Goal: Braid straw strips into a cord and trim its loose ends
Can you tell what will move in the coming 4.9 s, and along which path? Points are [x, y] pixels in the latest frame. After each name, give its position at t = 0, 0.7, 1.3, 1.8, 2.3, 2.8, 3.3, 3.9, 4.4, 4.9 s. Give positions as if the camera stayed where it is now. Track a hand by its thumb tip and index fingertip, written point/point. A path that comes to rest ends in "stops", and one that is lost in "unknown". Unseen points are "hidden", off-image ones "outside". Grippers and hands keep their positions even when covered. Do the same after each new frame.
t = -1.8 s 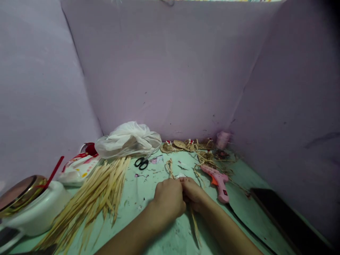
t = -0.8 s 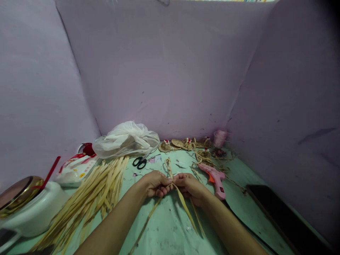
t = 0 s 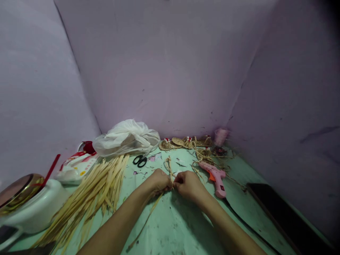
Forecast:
left hand: [172, 188]/[170, 187] [170, 183]/[168, 183] [167, 185]/[168, 187] [166, 187]/[166, 190] [176, 202]/[178, 195] [174, 186]/[176, 192] [176, 181]/[175, 190] [173, 188]/[170, 188] [170, 189]/[168, 193] [183, 199]/[183, 201]
right hand: [176, 186]/[175, 186] [176, 173]/[177, 181] [172, 189]/[173, 192] [172, 186]/[171, 189] [173, 189]/[174, 188] [172, 187]/[173, 192] [180, 188]/[177, 193] [178, 175]/[179, 184] [173, 187]/[176, 191] [175, 188]/[176, 189]

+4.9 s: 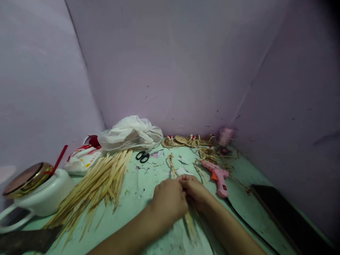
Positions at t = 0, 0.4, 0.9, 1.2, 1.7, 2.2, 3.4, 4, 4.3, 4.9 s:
braided straw cord: [173, 174] [174, 178] [173, 177] [172, 179] [173, 181] [172, 183] [172, 181] [172, 176] [172, 181] [171, 181]
single straw strip: hidden hidden hidden hidden hidden hidden [161, 194] [177, 196] [164, 180] [144, 205]
left hand: [183, 195]/[183, 197] [178, 185]/[177, 190] [172, 188]/[170, 187] [172, 185]/[168, 186] [172, 188]/[171, 189] [151, 180]/[150, 182] [152, 194]/[154, 194] [173, 196]/[173, 198] [163, 183]/[163, 186] [162, 187]/[161, 190]
right hand: [176, 185]/[176, 185] [174, 186]/[175, 185] [175, 191]/[173, 196] [176, 184]/[180, 190] [173, 185]/[177, 190] stops

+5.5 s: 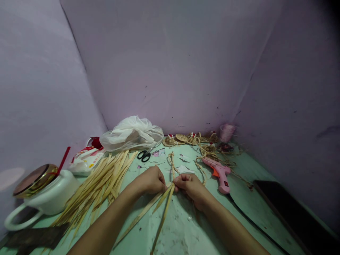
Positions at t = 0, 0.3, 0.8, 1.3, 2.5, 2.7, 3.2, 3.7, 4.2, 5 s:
single straw strip: [143, 213] [146, 219] [163, 214] [200, 217] hidden hidden hidden hidden hidden hidden
left hand: [164, 189]/[165, 191] [168, 189]/[168, 193] [171, 186]/[172, 190] [175, 185]/[174, 187] [172, 186]/[169, 184] [172, 185]/[169, 184] [172, 186]/[172, 186] [171, 190]/[172, 189] [169, 192]/[170, 194] [175, 188]/[176, 193]
right hand: [173, 180]/[175, 187] [173, 180]/[175, 187] [173, 181]/[175, 185] [174, 183]/[175, 183] [177, 190]/[175, 193] [174, 193]/[171, 198] [174, 183]/[175, 188] [173, 188]/[173, 192] unknown

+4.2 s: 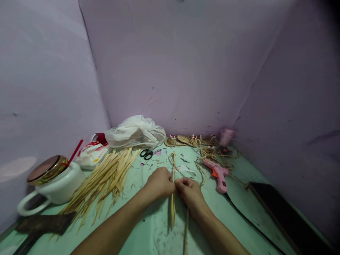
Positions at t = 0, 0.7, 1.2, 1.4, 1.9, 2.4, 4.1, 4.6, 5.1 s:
left hand: [171, 188]/[172, 190] [177, 185]/[177, 189] [175, 186]/[174, 188] [174, 187]/[173, 187] [176, 183]/[172, 185] [174, 184]/[172, 185] [186, 203]/[187, 202] [176, 189]/[175, 192] [174, 188]/[174, 190]

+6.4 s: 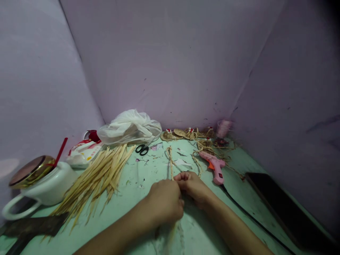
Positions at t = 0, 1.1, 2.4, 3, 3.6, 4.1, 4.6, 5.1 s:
braided straw cord: [172, 171] [175, 175] [174, 178] [173, 177] [174, 176] [172, 178] [172, 176] [173, 178]
left hand: [179, 198]/[177, 199] [178, 185]/[176, 189] [172, 192]/[174, 192] [173, 187]/[172, 189] [175, 186]/[169, 187] [169, 192]/[168, 197] [182, 206]/[181, 207] [175, 191]/[176, 194]
right hand: [173, 185]/[175, 181] [179, 187]/[179, 183] [177, 189]/[178, 185] [180, 190]/[177, 193] [179, 176]/[176, 180] [173, 188]/[175, 190] [173, 189]/[173, 186] [175, 191]/[175, 189]

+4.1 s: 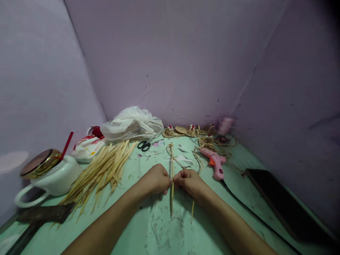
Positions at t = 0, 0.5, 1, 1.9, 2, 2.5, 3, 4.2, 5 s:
left hand: [169, 186]/[169, 190] [182, 199]/[181, 199] [175, 185]/[176, 187] [172, 184]/[170, 183] [172, 183]/[170, 183] [170, 184]/[170, 188] [177, 200]/[179, 198] [170, 186]/[170, 189] [173, 187]/[173, 187]
right hand: [174, 182]/[175, 184] [173, 182]/[174, 180] [175, 185]/[176, 183] [176, 192]/[174, 196] [177, 181]/[176, 186] [174, 182]/[176, 184] [174, 184]/[174, 182] [176, 191]/[173, 195] [174, 186]/[176, 189]

